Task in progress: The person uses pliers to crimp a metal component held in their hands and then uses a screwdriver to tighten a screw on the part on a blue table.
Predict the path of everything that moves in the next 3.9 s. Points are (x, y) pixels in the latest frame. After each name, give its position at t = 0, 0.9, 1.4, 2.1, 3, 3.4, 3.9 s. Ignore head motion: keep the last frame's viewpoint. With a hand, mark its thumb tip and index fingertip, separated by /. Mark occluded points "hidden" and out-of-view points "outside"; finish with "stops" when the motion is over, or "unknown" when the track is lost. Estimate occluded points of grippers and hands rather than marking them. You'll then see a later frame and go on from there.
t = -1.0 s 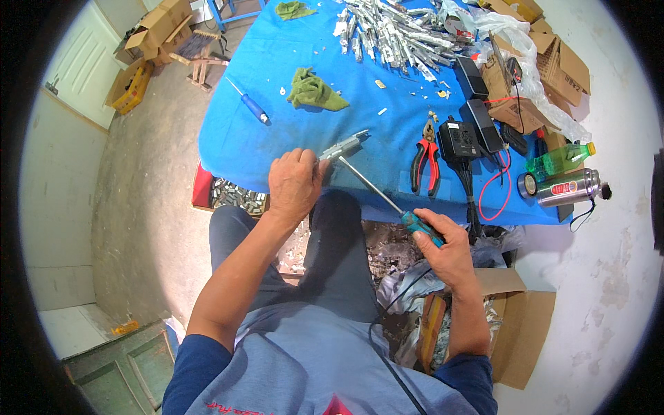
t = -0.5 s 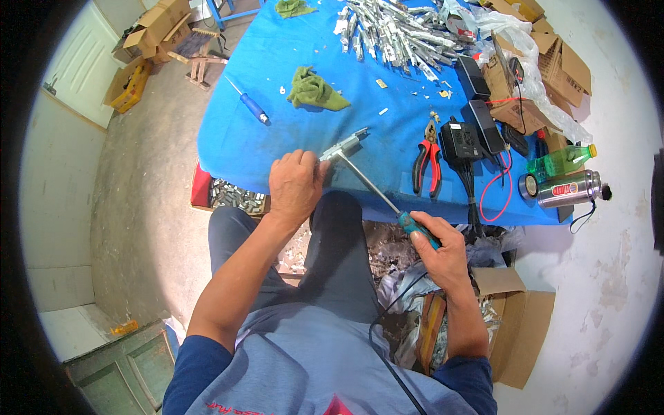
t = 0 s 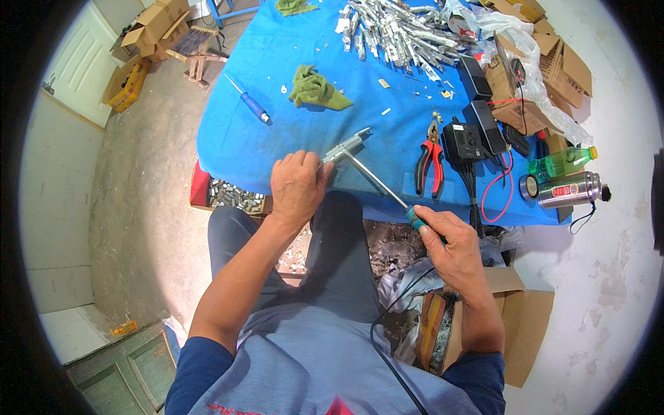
silver metal hinge part: (345, 147) (341, 141) (340, 141) (339, 138) stops
teal-handled long screwdriver: (399, 201) (398, 194) (387, 197) (375, 200) (379, 203) stops
right hand: (423, 230)/(420, 209) (425, 208)/(414, 198) (407, 227)/(407, 204) (387, 235)/(389, 211) (397, 225)/(390, 205) (393, 222)/(392, 199) (400, 220)/(393, 204)

